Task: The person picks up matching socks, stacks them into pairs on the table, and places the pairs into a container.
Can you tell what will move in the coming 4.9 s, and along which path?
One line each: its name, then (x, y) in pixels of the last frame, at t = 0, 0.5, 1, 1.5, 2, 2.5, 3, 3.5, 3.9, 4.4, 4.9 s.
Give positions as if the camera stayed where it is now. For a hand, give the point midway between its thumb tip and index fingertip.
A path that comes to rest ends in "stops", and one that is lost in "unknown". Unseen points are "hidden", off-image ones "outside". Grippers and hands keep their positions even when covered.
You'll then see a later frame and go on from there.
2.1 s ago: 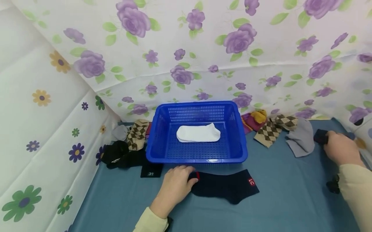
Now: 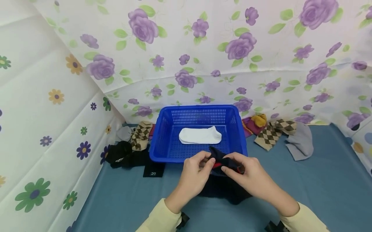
navy sock with red logo: (222, 162) (222, 155) (223, 152) (226, 153) (228, 155) (229, 164) (227, 176) (226, 180) (226, 183) stops
left hand: (212, 157) (208, 154) (201, 156) (198, 158) (195, 153) (195, 156) (197, 167) (198, 171) (198, 174) (197, 174) (209, 183)
right hand: (219, 163) (234, 153) (239, 150) (249, 152) (252, 152) (253, 166) (246, 177) (245, 181) (245, 181) (246, 179) (229, 183)

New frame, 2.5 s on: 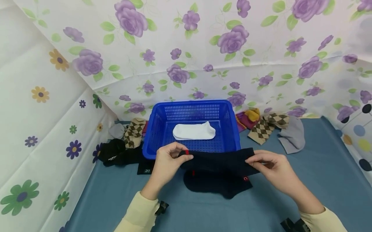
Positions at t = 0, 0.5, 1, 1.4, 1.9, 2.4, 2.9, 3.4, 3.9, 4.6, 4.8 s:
navy sock with red logo: (220, 162) (219, 173) (219, 177) (219, 179) stops
left hand: (188, 153) (191, 164) (192, 168) (192, 170) (191, 170) (203, 179) (200, 176) (199, 179) (195, 174) (190, 171) (190, 171)
right hand: (246, 161) (239, 173) (238, 176) (238, 176) (239, 174) (223, 179) (222, 182) (224, 185) (227, 179) (232, 170) (234, 168)

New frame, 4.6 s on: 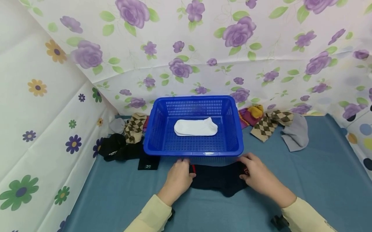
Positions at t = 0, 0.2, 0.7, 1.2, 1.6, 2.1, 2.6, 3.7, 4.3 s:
navy sock with red logo: (219, 184) (219, 184) (219, 183) (219, 184) (219, 185) (219, 183) (215, 159) (199, 121) (195, 125)
navy sock with red logo: (219, 178) (219, 178) (219, 178) (219, 179) (219, 181) (219, 177) (215, 154) (199, 118) (195, 123)
left hand: (191, 168) (191, 168) (191, 170) (191, 171) (191, 172) (190, 170) (183, 150) (175, 116) (172, 119)
right hand: (234, 167) (235, 166) (237, 170) (237, 176) (238, 180) (238, 178) (238, 154) (219, 116) (212, 119)

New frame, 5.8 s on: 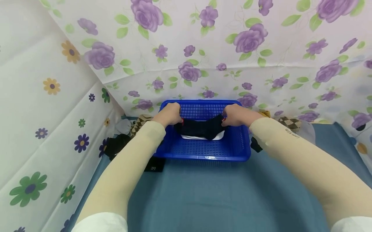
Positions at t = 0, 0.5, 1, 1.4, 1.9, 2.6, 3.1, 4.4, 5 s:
beige argyle sock: (289, 123) (289, 123) (289, 123) (289, 123) (289, 123) (281, 131) (283, 143) (250, 168) (251, 158)
left hand: (179, 118) (185, 106) (201, 140) (217, 172) (211, 171) (210, 172) (212, 172) (237, 170) (220, 170)
right hand: (220, 120) (231, 105) (251, 133) (249, 152) (255, 146) (258, 150) (257, 164) (246, 152) (272, 139)

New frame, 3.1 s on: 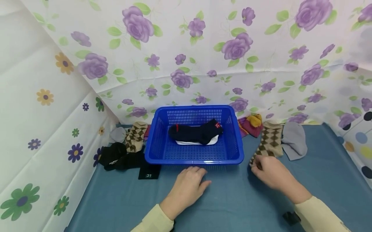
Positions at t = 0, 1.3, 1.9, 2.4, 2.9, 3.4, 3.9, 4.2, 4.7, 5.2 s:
beige argyle sock: (269, 143) (235, 167) (239, 158) (231, 170) (225, 179) (225, 186) stops
left hand: (206, 176) (229, 171) (213, 172) (192, 177) (187, 178) (186, 174) (184, 170) (191, 176) (193, 180) (193, 180)
right hand: (250, 165) (236, 153) (260, 140) (268, 151) (260, 163) (255, 173) (257, 172) (248, 177) (244, 182) (245, 182)

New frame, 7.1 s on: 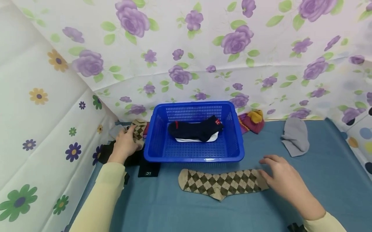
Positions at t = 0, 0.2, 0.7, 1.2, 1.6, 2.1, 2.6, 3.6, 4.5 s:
beige argyle sock: (138, 131) (137, 129) (135, 127) (117, 116) (140, 125) (180, 141) (222, 162) (223, 167) (220, 163)
left hand: (137, 133) (141, 137) (133, 136) (122, 122) (142, 122) (179, 142) (214, 171) (223, 176) (198, 162)
right hand: (255, 166) (255, 167) (255, 167) (252, 167) (250, 166) (242, 167) (227, 163) (222, 172) (243, 159)

